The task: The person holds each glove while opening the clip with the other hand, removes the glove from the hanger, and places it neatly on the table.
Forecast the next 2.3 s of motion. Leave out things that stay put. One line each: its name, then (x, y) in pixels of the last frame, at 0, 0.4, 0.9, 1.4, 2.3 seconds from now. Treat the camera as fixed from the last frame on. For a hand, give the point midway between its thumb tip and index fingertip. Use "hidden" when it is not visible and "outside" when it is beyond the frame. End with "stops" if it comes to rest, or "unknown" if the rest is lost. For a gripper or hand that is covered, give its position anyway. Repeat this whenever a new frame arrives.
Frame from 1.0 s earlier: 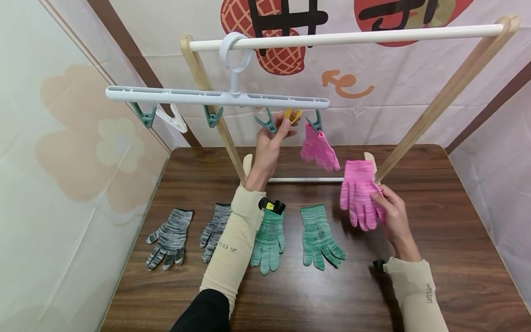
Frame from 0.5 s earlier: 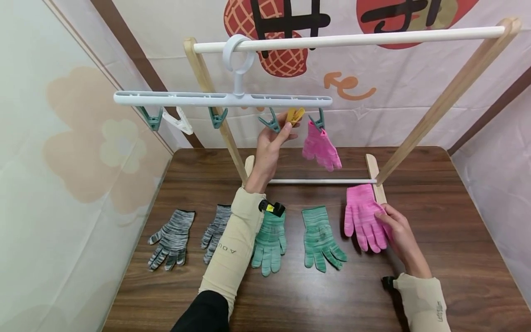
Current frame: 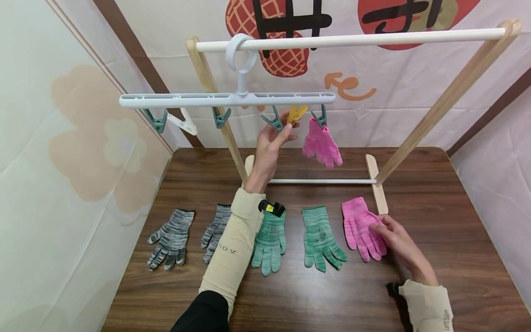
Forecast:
left hand: (280, 118) (277, 121) (262, 132) (237, 144) (227, 152)

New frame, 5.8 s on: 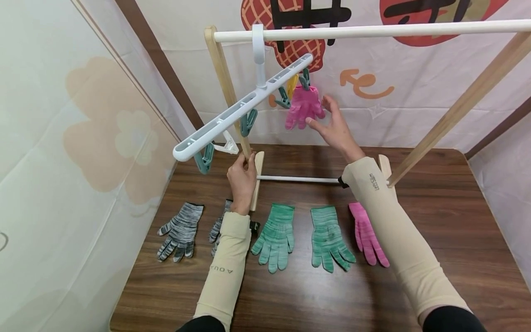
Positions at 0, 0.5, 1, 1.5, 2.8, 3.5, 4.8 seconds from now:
pink knit glove: (304, 107) (308, 120) (314, 136) (323, 144) (324, 152) (322, 157) (320, 162)
white clip hanger: (261, 93) (263, 94) (256, 89) (255, 91) (251, 91) (248, 92) (248, 96)
left hand: (243, 152) (243, 152) (243, 152) (243, 152) (266, 133) (294, 119) (308, 122)
right hand: (305, 107) (300, 113) (305, 128) (315, 138) (317, 147) (314, 151) (312, 155)

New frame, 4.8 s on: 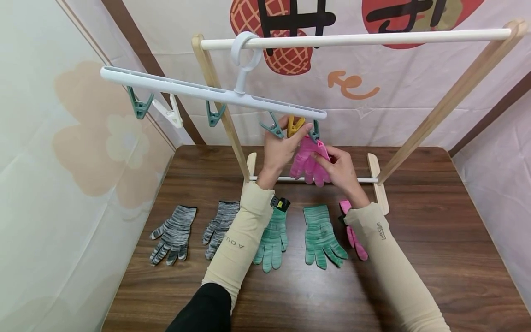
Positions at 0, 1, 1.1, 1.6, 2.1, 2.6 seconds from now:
pink knit glove: (310, 161) (311, 165) (311, 165) (315, 171) (342, 183) (359, 196)
white clip hanger: (238, 99) (239, 96) (239, 97) (240, 97) (240, 99) (249, 98)
left hand: (297, 123) (303, 125) (304, 126) (306, 129) (304, 125) (304, 123)
right hand: (302, 155) (303, 157) (303, 158) (306, 164) (333, 177) (353, 190)

